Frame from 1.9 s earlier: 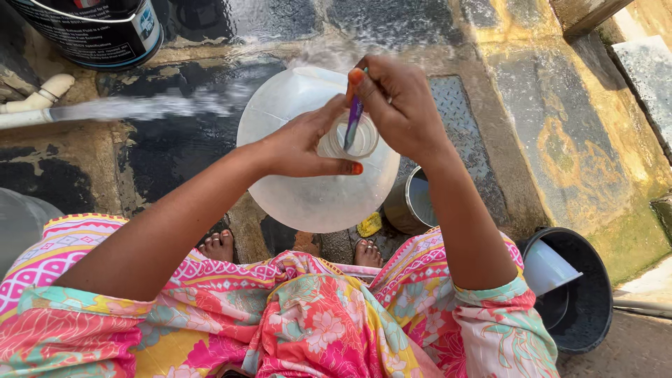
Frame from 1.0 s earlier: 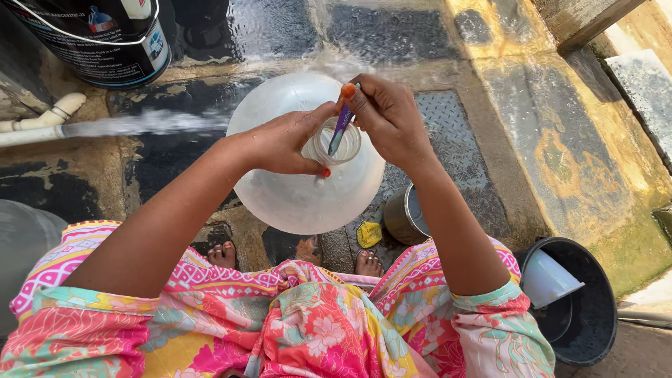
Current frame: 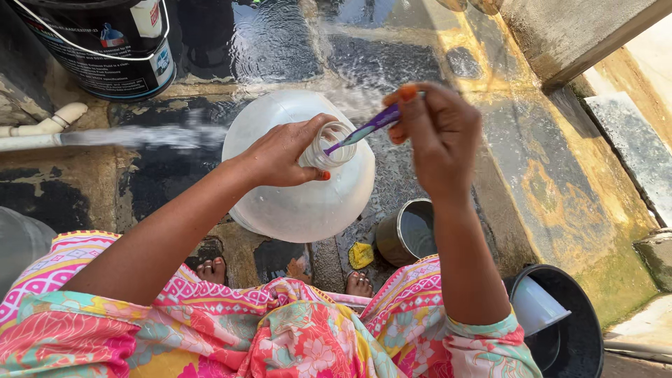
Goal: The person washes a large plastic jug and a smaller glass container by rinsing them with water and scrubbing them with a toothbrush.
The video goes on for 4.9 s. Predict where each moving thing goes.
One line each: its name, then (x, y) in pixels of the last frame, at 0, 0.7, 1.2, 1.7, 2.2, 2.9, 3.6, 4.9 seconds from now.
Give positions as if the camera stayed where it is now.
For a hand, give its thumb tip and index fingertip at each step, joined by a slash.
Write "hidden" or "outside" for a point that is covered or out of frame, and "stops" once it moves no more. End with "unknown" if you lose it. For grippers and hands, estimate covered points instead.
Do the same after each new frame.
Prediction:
large translucent plastic jug: (299, 168) (301, 175) (301, 176) (305, 177) (308, 183) (306, 195) stops
purple toothbrush: (363, 131) (331, 140) (338, 137) (345, 138) (347, 147) (336, 153) (335, 156) (327, 164)
left hand: (328, 181)/(335, 123) (327, 167)/(328, 124) (307, 112)/(325, 128) (335, 162)/(334, 144) (338, 171)/(345, 122) (345, 166)/(347, 160) (344, 164)/(343, 164) (335, 193)/(343, 139)
right hand: (404, 96)/(389, 100) (344, 114)/(337, 117) (370, 108)/(360, 112) (368, 102)/(359, 114) (366, 111)/(362, 122) (344, 129)/(341, 136) (341, 139)/(341, 136) (333, 136)/(339, 143)

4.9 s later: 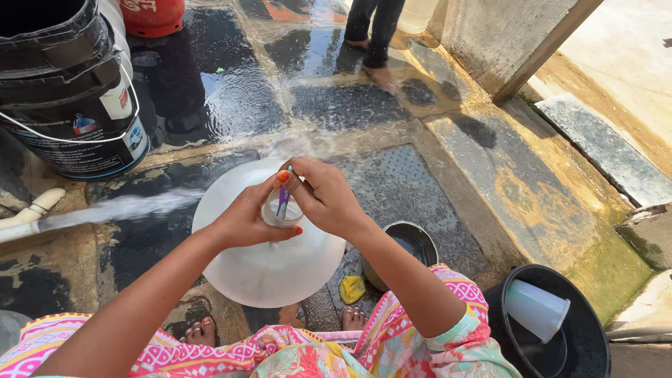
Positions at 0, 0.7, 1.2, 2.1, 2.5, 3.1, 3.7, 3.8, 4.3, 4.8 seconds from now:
large translucent plastic jug: (270, 235) (272, 230) (269, 230) (273, 223) stops
purple toothbrush: (282, 204) (289, 195) (292, 186) (328, 144) (306, 159) (321, 149) (336, 146) (317, 158) (323, 156) (309, 168)
left hand: (299, 229)/(298, 178) (310, 214)/(299, 178) (305, 203)/(281, 171) (296, 209)/(299, 175) (298, 208)/(301, 174) (299, 211)/(301, 174) (301, 215)/(303, 175) (302, 216)/(305, 176) (303, 223)/(307, 184) (305, 227)/(309, 188)
right hand: (284, 178)/(292, 183) (290, 164)/(290, 169) (310, 150)/(304, 155) (366, 106)/(350, 120) (336, 114)/(325, 128) (354, 104)/(342, 122) (372, 99)/(354, 117) (340, 115)/(330, 133) (344, 112)/(333, 130) (321, 125)/(318, 142)

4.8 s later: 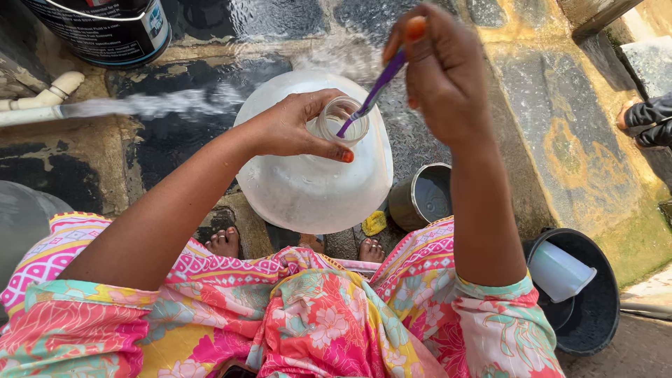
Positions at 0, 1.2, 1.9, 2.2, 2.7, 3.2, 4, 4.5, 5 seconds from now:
purple toothbrush: (376, 91) (351, 124) (351, 110) (347, 120) (343, 124) (343, 127) (340, 116) (396, 90) (402, 87)
left hand: (348, 163)/(357, 119) (344, 173)/(365, 121) (343, 165)/(356, 106) (334, 181)/(350, 88) (341, 187)/(327, 85) (340, 185)/(328, 100) (314, 172)/(341, 114) (320, 176)/(351, 103) (316, 182)/(352, 95)
right hand: (409, 32)/(393, 58) (356, 63)/(356, 84) (386, 62)/(374, 84) (371, 70)/(359, 92) (361, 73)/(355, 96) (340, 108)/(344, 99) (346, 63)/(348, 88) (453, 22)/(422, 52) (467, 20)/(437, 45)

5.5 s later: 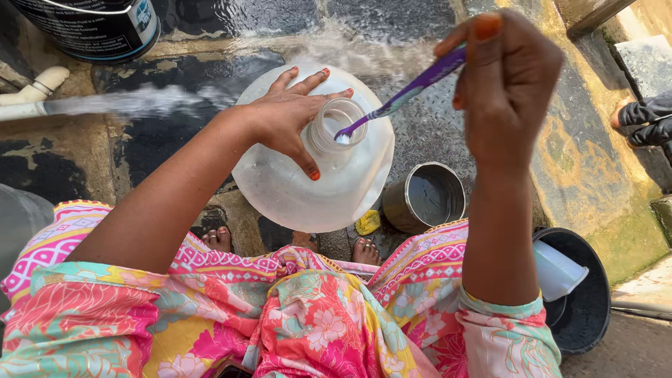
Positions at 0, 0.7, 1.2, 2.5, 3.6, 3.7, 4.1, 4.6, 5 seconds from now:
purple toothbrush: (404, 96) (398, 87) (400, 86) (344, 114) (354, 114) (369, 104) (343, 117) (351, 118) (375, 107)
left hand: (310, 184)/(351, 95) (334, 157)/(338, 91) (337, 153)/(339, 91) (322, 162)/(339, 103) (321, 167)/(342, 101) (320, 166)/(342, 100) stops
right hand: (463, 34)/(433, 60) (446, 31)/(422, 56) (448, 29)/(422, 57) (366, 57)/(355, 82) (374, 57)/(364, 79) (414, 44)/(393, 66) (360, 63)/(354, 85) (361, 59)/(360, 85) (410, 59)/(397, 88)

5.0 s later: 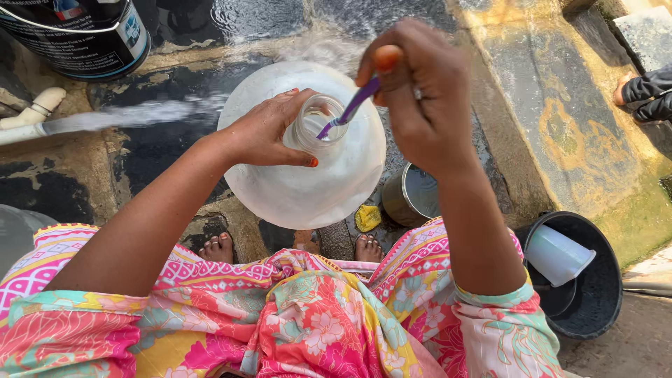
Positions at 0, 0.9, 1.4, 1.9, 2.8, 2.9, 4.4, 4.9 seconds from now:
large translucent plastic jug: (301, 146) (298, 143) (301, 146) (303, 147) (293, 154) (289, 154) (303, 146) (295, 134)
purple toothbrush: (351, 108) (327, 118) (321, 118) (355, 86) (318, 121) (319, 117) (319, 114) (319, 101)
left hand: (313, 166)/(322, 99) (335, 154)/(319, 105) (330, 151)/(321, 106) (332, 151)/(319, 104) (322, 144)/(303, 99) (320, 141)/(302, 103) (329, 160)/(328, 119) (322, 151)/(310, 86)
right hand: (380, 57)/(373, 87) (328, 82)/(329, 100) (329, 88)/(327, 96) (385, 32)/(370, 52) (321, 91)/(321, 93) (328, 94)/(326, 95) (318, 58)/(325, 83) (327, 57)/(330, 75)

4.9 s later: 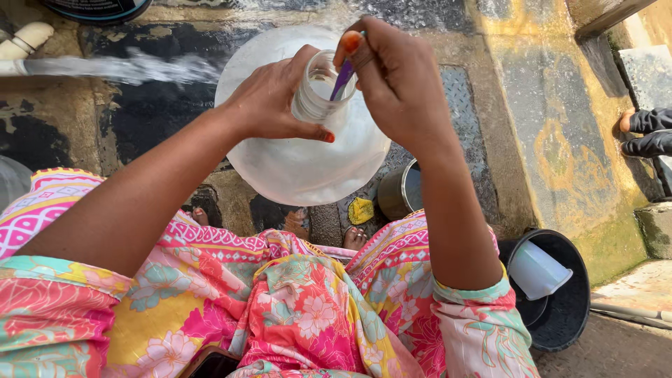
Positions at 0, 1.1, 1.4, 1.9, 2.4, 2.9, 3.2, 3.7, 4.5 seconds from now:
large translucent plastic jug: (303, 117) (291, 124) (293, 124) (292, 123) (292, 129) (294, 135) (292, 133) (290, 128) (296, 130)
purple toothbrush: (340, 84) (384, 70) (336, 93) (328, 97) (327, 106) (342, 101) (331, 109) (335, 107) (336, 96)
left hand: (330, 138)/(326, 69) (300, 154)/(325, 80) (303, 155)/(325, 78) (304, 153)/(324, 76) (306, 154)/(324, 82) (307, 154)/(323, 80) (307, 151)/(324, 78) (304, 146)/(321, 82) (309, 150)/(330, 80)
right hand: (357, 37)/(355, 58) (439, 9)/(414, 34) (350, 34)/(346, 54) (335, 45)/(337, 63) (333, 57)/(334, 63) (356, 62)/(354, 73) (335, 68)/(336, 81) (347, 79)/(340, 86) (342, 32)/(342, 58)

